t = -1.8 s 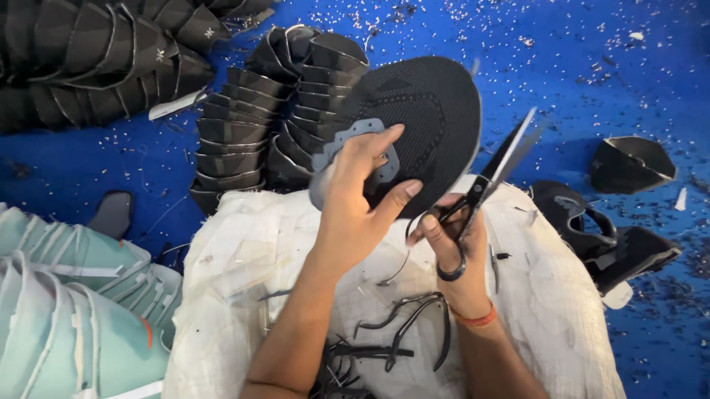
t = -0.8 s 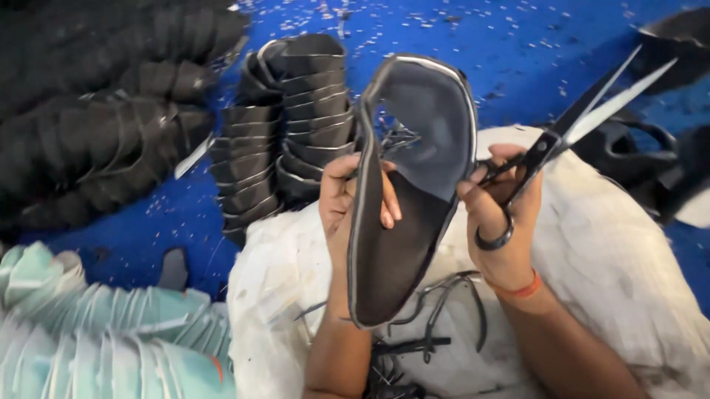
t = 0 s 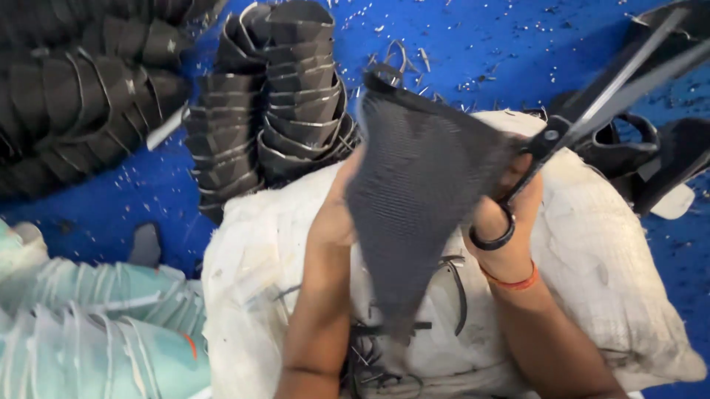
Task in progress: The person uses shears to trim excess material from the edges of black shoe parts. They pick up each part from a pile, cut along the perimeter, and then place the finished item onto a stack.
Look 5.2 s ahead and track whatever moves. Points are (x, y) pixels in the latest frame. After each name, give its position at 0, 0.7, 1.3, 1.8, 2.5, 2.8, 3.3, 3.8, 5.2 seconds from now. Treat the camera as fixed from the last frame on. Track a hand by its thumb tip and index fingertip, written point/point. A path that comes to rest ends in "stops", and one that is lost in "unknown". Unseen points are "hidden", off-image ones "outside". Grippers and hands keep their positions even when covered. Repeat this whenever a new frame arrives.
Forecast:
black-handled metal shears: (551, 136) (366, 306) (343, 309) (348, 302) (375, 278) (365, 280) (368, 274) (387, 258) (493, 228)
black shoe upper with grey lining: (422, 188) (298, 208) (278, 227) (277, 225) (298, 219) (299, 212) (300, 210) (305, 212) (366, 168)
left hand: (377, 194)/(398, 133) (235, 172)/(256, 148) (193, 209)/(199, 184) (204, 205)/(211, 178) (239, 200)/(252, 173) (246, 196)/(258, 165) (252, 188)/(270, 162) (257, 183)/(276, 156) (334, 137)/(331, 116)
right hand: (471, 188)/(493, 148) (394, 364)/(361, 308) (400, 340)/(349, 336) (377, 345)/(354, 322) (394, 332)/(382, 302) (396, 333)/(367, 301) (391, 328)/(373, 299) (394, 315)/(390, 282) (436, 303)/(431, 260)

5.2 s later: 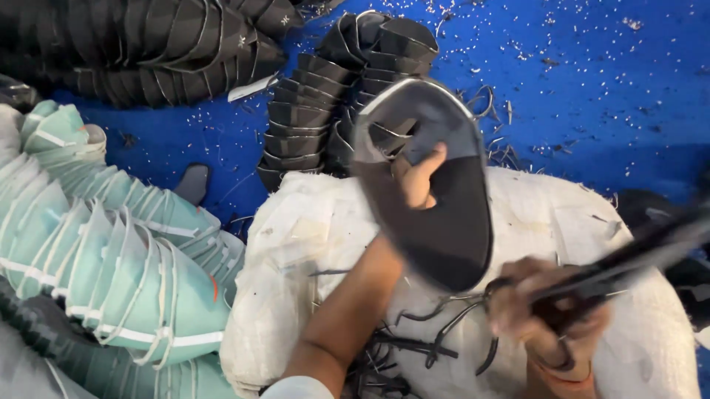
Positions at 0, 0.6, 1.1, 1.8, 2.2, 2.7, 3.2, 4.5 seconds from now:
black-handled metal shears: (593, 283) (652, 270) (631, 245) (609, 219) (588, 217) outside outside (552, 250)
black shoe upper with grey lining: (427, 186) (580, 202) (486, 238) (362, 88) (362, 107) stops
black shoe upper with grey lining: hidden hidden hidden hidden hidden outside outside (418, 265)
left hand: (442, 144)/(444, 125) (471, 167)/(482, 135) (522, 257)/(503, 223) (380, 130)/(386, 115) (425, 182)/(422, 185) (426, 183)/(421, 182) (475, 186)/(480, 175) (474, 179)/(476, 151)
right hand: (504, 330)/(509, 290) (615, 253)/(651, 212) (567, 202)/(578, 180) (549, 231)/(567, 224) (539, 217)/(557, 200) outside outside (493, 258)/(525, 243)

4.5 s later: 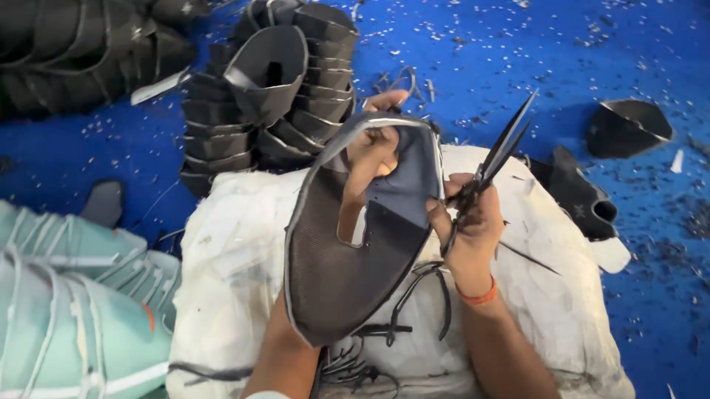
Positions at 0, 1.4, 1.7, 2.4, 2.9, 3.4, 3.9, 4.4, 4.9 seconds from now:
black-handled metal shears: (479, 183) (379, 262) (377, 264) (383, 259) (385, 260) (382, 254) (380, 256) (381, 255) (397, 252)
black shoe upper with grey lining: (361, 227) (278, 217) (283, 212) (295, 211) (287, 207) (290, 205) (289, 208) (292, 206) (300, 207)
left hand: (399, 130)/(396, 103) (304, 131)/(321, 100) (332, 145)/(346, 109) (348, 151)/(366, 116) (337, 141)/(356, 109) (337, 148)/(354, 116) (342, 159)/(357, 119) (347, 160)/(362, 119) (367, 170)/(388, 116)
right hand: (429, 203)/(455, 181) (396, 311)/(375, 292) (411, 309)/(366, 288) (415, 312)/(369, 283) (407, 310)/(368, 288) (394, 303)/(373, 283) (403, 303)/(371, 282) (406, 302)/(372, 280) (390, 301)/(390, 288)

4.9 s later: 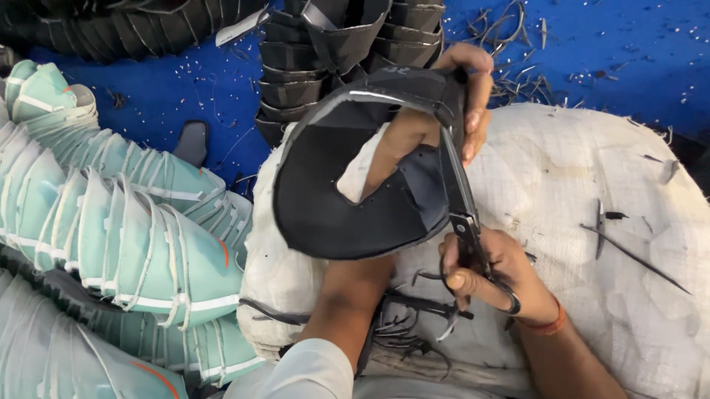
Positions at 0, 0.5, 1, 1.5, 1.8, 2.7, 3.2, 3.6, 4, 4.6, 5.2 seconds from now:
black-handled metal shears: (465, 228) (479, 230) (448, 254) (444, 248) (498, 205) (502, 236) (492, 271) (516, 235) (534, 239) (525, 198) (527, 196)
black shoe upper with grey lining: (364, 166) (351, 161) (311, 153) (298, 177) (336, 143) (376, 130) (330, 145) (377, 135) (411, 134) (434, 100) (454, 88)
left hand: (448, 131)/(486, 63) (450, 148)/(478, 98) (394, 101)/(408, 100) (392, 111)/(425, 118) (416, 96)/(456, 111) (479, 113)/(505, 125) (438, 123)/(468, 137) (496, 147)/(510, 135) (512, 138)/(524, 125) (503, 121)/(523, 110) (507, 112)/(526, 99)
right hand: (448, 280)/(450, 265) (507, 276)/(461, 266) (478, 304)/(444, 289) (489, 307)/(432, 280) (498, 258)/(483, 240) (527, 289)/(474, 270) (523, 329)/(465, 294) (553, 296)/(477, 264) (545, 295)/(505, 274) (531, 235)/(506, 233) (524, 232)/(505, 228)

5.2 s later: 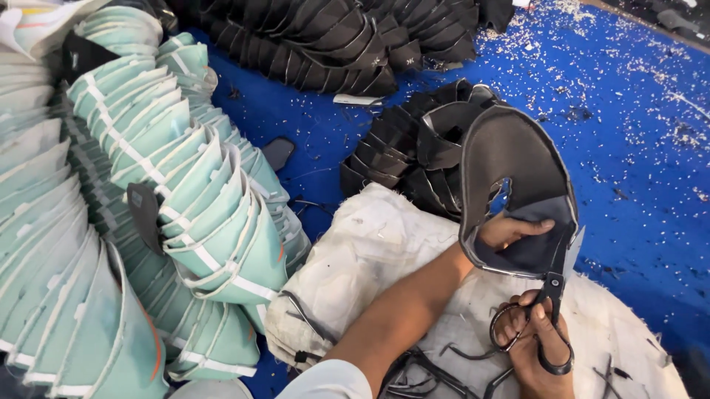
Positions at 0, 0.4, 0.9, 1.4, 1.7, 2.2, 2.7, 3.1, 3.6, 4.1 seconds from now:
black-handled metal shears: (554, 283) (560, 279) (567, 278) (572, 281) (568, 284) (561, 289) (559, 285) (562, 287) (562, 284) (556, 281)
black shoe upper with grey lining: (517, 194) (533, 191) (552, 193) (554, 198) (550, 203) (541, 195) (541, 192) (548, 197) (552, 195) (543, 192)
left hand: (550, 225)/(562, 224) (555, 228)/(566, 220) (557, 235)/(562, 221) (560, 239)/(563, 223) (556, 242)/(558, 234) (559, 232)/(571, 225) (553, 231)/(558, 227) (558, 237)/(564, 227) (560, 236)/(567, 229) (554, 229)/(560, 222)
right hand: (542, 309)/(527, 302) (549, 302)/(533, 294) (562, 293)/(542, 293) (566, 297)/(548, 293) (563, 301)/(543, 297) (534, 312)/(528, 300) (535, 307)/(528, 296) (540, 308)/(531, 298) (544, 303)/(534, 293) (531, 301)/(526, 293)

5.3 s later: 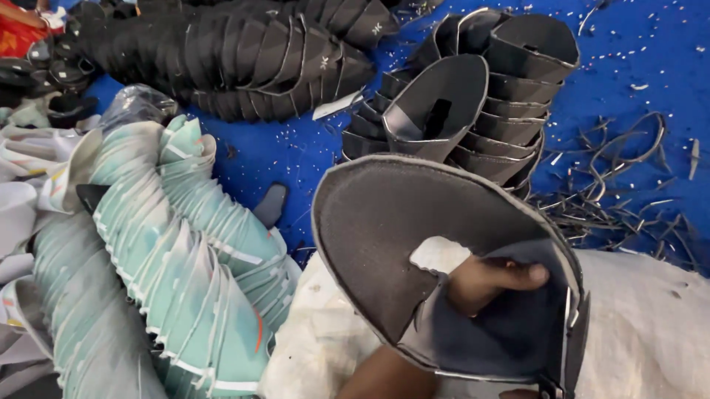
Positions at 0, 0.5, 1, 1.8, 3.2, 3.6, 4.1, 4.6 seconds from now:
black shoe upper with grey lining: (444, 266) (446, 221) (397, 252) (397, 285) (377, 301) (374, 300) (387, 302) (430, 291)
left hand: (544, 277)/(548, 264) (531, 247)/(544, 243) (515, 280)/(532, 282) (510, 332)/(545, 351) (498, 351)/(525, 361) (489, 365)/(518, 373) (501, 384)/(531, 395) (529, 381)/(556, 382)

